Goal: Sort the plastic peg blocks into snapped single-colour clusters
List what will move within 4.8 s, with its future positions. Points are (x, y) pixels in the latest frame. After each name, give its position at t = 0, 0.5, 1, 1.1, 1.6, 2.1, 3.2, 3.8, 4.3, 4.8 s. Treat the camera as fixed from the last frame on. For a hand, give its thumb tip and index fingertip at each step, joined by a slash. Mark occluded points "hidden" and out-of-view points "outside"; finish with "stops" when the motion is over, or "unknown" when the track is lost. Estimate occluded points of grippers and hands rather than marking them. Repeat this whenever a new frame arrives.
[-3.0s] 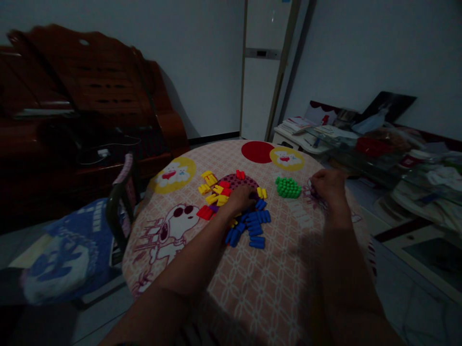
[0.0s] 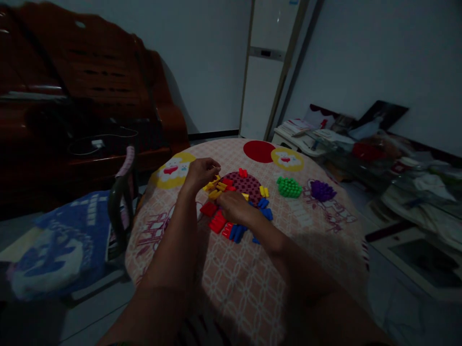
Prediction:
left hand: (219, 170)/(220, 169) (225, 172)/(224, 172) (226, 174)/(225, 173) (226, 174)/(225, 173) (249, 191)/(251, 191) (226, 177)/(228, 174) (206, 173)/(206, 170) (208, 173)/(207, 171) (209, 179)/(210, 175) (218, 196)/(219, 187)

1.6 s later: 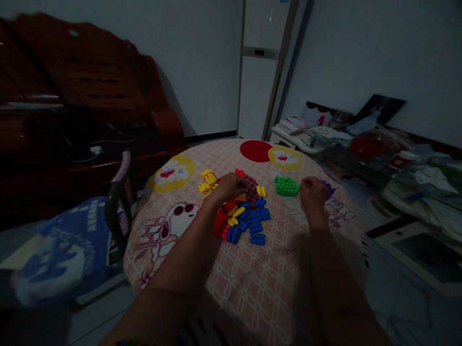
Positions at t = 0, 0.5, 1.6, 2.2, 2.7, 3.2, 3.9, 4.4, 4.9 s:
yellow peg block: (239, 211) (239, 211) (239, 211) (239, 211) (239, 211) (239, 211) (280, 197) (291, 205) (292, 205)
left hand: (245, 191)/(248, 191) (222, 179)/(224, 176) (202, 175)/(202, 172) (204, 175)/(204, 173) (205, 181)/(206, 177) (215, 197)/(216, 189) (217, 193)/(217, 185) (217, 193)/(217, 185) (214, 191)/(212, 180)
right hand: (304, 184)/(300, 182) (243, 214)/(240, 204) (347, 179)/(330, 180) (347, 182)/(332, 182) (318, 188)/(320, 182) (235, 211)/(232, 201) (282, 195)/(283, 193) (293, 206)/(291, 200) (295, 206)/(292, 199)

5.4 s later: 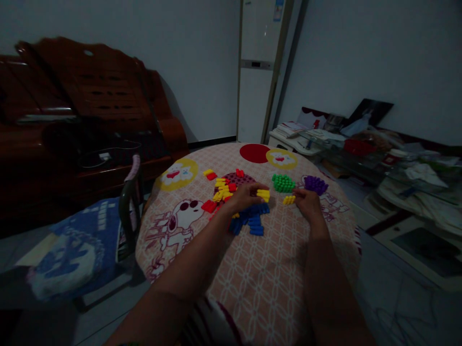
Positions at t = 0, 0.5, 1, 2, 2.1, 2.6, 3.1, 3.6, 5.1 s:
yellow peg block: (263, 194) (277, 196) (283, 199) stops
yellow peg block: (208, 173) (208, 173) (208, 173) (208, 173) (208, 173) (208, 173) (213, 173) (240, 177) (293, 197)
left hand: (265, 202)/(270, 190) (271, 199)/(279, 191) (284, 205)/(287, 198) (282, 205)/(286, 198) (283, 205)/(286, 199) (266, 190)/(267, 177) (218, 176)/(217, 170) (237, 175)/(238, 179) (251, 188)/(255, 185)
right hand: (296, 198)/(290, 191) (294, 199)/(287, 196) (292, 198)/(287, 190) (288, 198)/(286, 192) (288, 198)/(286, 192) (295, 193)/(294, 188) (296, 191)/(295, 188) (283, 188)/(282, 183) (295, 199)/(293, 196)

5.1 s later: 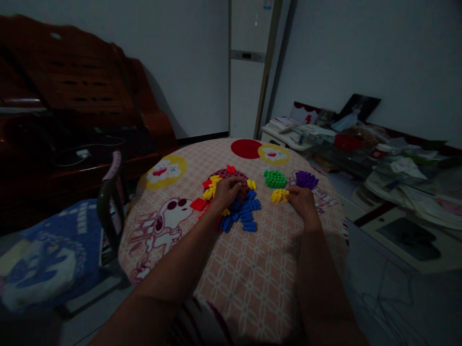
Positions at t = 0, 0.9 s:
left hand: (241, 184)/(246, 182) (214, 184)/(218, 179)
right hand: (286, 195)/(284, 191) (288, 185)/(286, 186)

